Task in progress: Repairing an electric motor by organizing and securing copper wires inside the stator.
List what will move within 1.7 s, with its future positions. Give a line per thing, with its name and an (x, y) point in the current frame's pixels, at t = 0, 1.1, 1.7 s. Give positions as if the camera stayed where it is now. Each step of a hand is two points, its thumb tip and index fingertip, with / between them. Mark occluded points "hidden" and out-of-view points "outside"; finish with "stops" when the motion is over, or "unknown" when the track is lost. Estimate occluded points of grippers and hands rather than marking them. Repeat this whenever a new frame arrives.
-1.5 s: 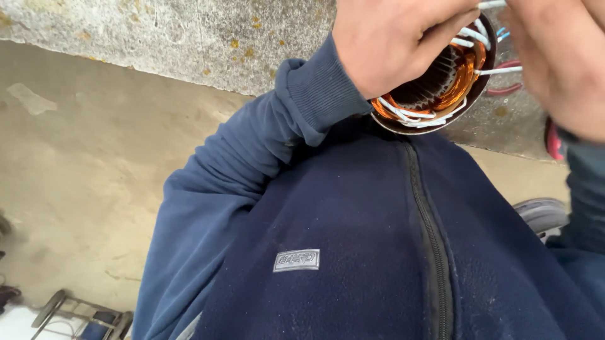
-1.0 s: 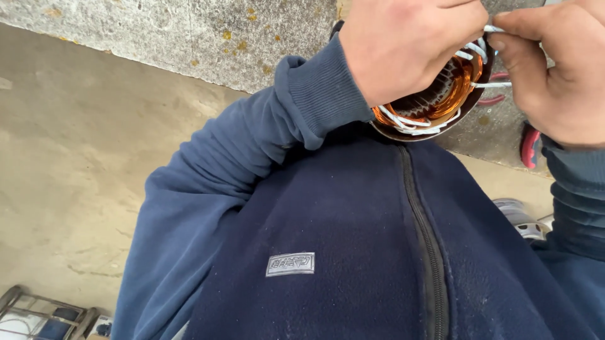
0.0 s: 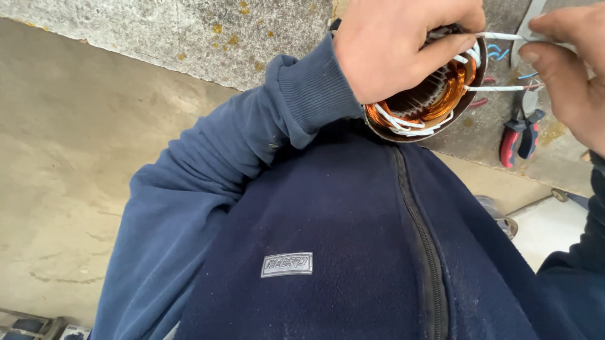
motor stator with copper windings: (423, 79) (405, 76) (409, 74)
brown lead wire with white sleeve: (506, 37) (471, 44) hidden
left hand: (470, 39)/(475, 28) (450, 46)/(450, 34) (453, 44)/(457, 31)
right hand: (546, 64)/(549, 44) (504, 68)/(500, 57) (469, 58)/(468, 46)

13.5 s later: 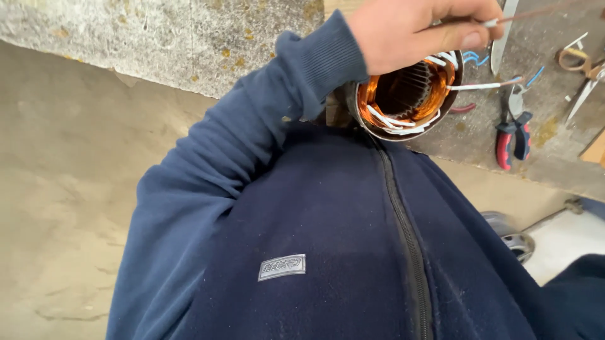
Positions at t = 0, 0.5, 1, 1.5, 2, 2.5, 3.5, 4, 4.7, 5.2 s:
motor stator with copper windings: (402, 83) (402, 83) (417, 82) (407, 91) (405, 87) (409, 82) (388, 90) (384, 97) (384, 94) (384, 82)
brown lead wire with white sleeve: (515, 17) (466, 24) (446, 20) (424, 14) (504, 29) (461, 43) (428, 64) (420, 72) (410, 64) (428, 50)
left hand: (481, 38)/(502, 22) (444, 39)/(453, 25) (391, 39)/(426, 14) (374, 31)/(395, 8) (375, 38)/(397, 13) (370, 37)/(376, 23) (358, 54)/(384, 29) (364, 56)/(376, 41) (363, 56)/(376, 40) (364, 49)/(382, 27)

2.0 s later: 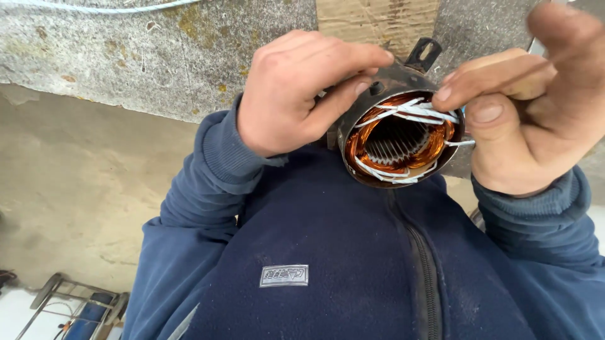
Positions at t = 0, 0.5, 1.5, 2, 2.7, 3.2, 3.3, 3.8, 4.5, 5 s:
motor stator with copper windings: (397, 125) (403, 118) (381, 125) (377, 131) (377, 128) (375, 118) (379, 111) (384, 65) (368, 52) (400, 128)
brown lead wire with white sleeve: (496, 85) (459, 80) (416, 109) (412, 111) (396, 109) (417, 93) (422, 90) (444, 73) (451, 88) (465, 201)
left hand: (359, 82)/(378, 60) (355, 78)/(361, 65) (345, 93)/(371, 68) (352, 92)/(365, 78) (352, 92)/(365, 76) (351, 86)/(369, 64) (350, 86)/(369, 61) (343, 79)/(359, 54) (323, 81)/(340, 52) (341, 137)/(355, 104)
right hand: (489, 95)/(526, 35) (498, 106)/(481, 73) (456, 133)/(429, 100) (461, 138)/(426, 98) (420, 136)/(414, 110) (405, 122)/(388, 92) (407, 118)/(386, 87) (440, 93)/(416, 70) (424, 116)/(405, 98) (473, 196)/(469, 176)

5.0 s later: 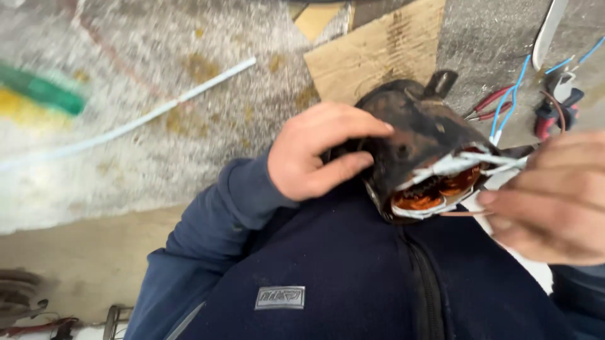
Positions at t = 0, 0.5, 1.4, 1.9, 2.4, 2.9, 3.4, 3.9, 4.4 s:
motor stator with copper windings: (423, 153) (430, 169) (430, 169) (401, 160) (412, 154) (407, 147) (407, 147) (406, 148) (394, 148)
brown lead wire with white sleeve: (477, 212) (448, 203) (412, 203) (431, 192) (445, 137) (444, 120) (438, 121) (435, 117) (429, 115)
left hand: (365, 160)/(380, 132) (409, 223)/(412, 209) (400, 186)/(401, 186) (398, 195)/(397, 190) (369, 176)/(361, 170) (363, 167)/(349, 161) (360, 169)/(348, 162) (359, 170)/(346, 163) (355, 171)/(340, 162)
right hand: (483, 203)/(484, 195) (471, 197)/(485, 192) (431, 190)/(417, 198) (447, 181)/(450, 177) (472, 126)/(459, 114) (463, 110)/(458, 102) (460, 110)/(453, 102) (460, 103)/(445, 96) (453, 107)/(443, 92)

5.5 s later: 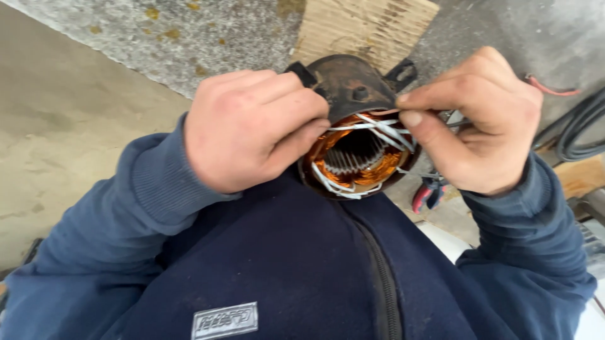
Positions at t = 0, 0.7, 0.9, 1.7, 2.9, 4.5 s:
motor stator with copper windings: (357, 130) (354, 127) (354, 131) (331, 165) (333, 189) (356, 214)
brown lead wire with white sleeve: (388, 111) (381, 105) (379, 107) (384, 170) hidden (369, 186)
left hand: (322, 128)/(316, 116) (321, 123)/(316, 111) (320, 126)/(315, 115) (326, 146)/(333, 123) (325, 154)/(341, 145) (361, 170)/(378, 144)
right hand: (411, 105)/(413, 97) (408, 99)/(399, 93) (405, 96)/(400, 102) (375, 169)/(384, 163) (354, 190)/(357, 179) (379, 223)/(395, 217)

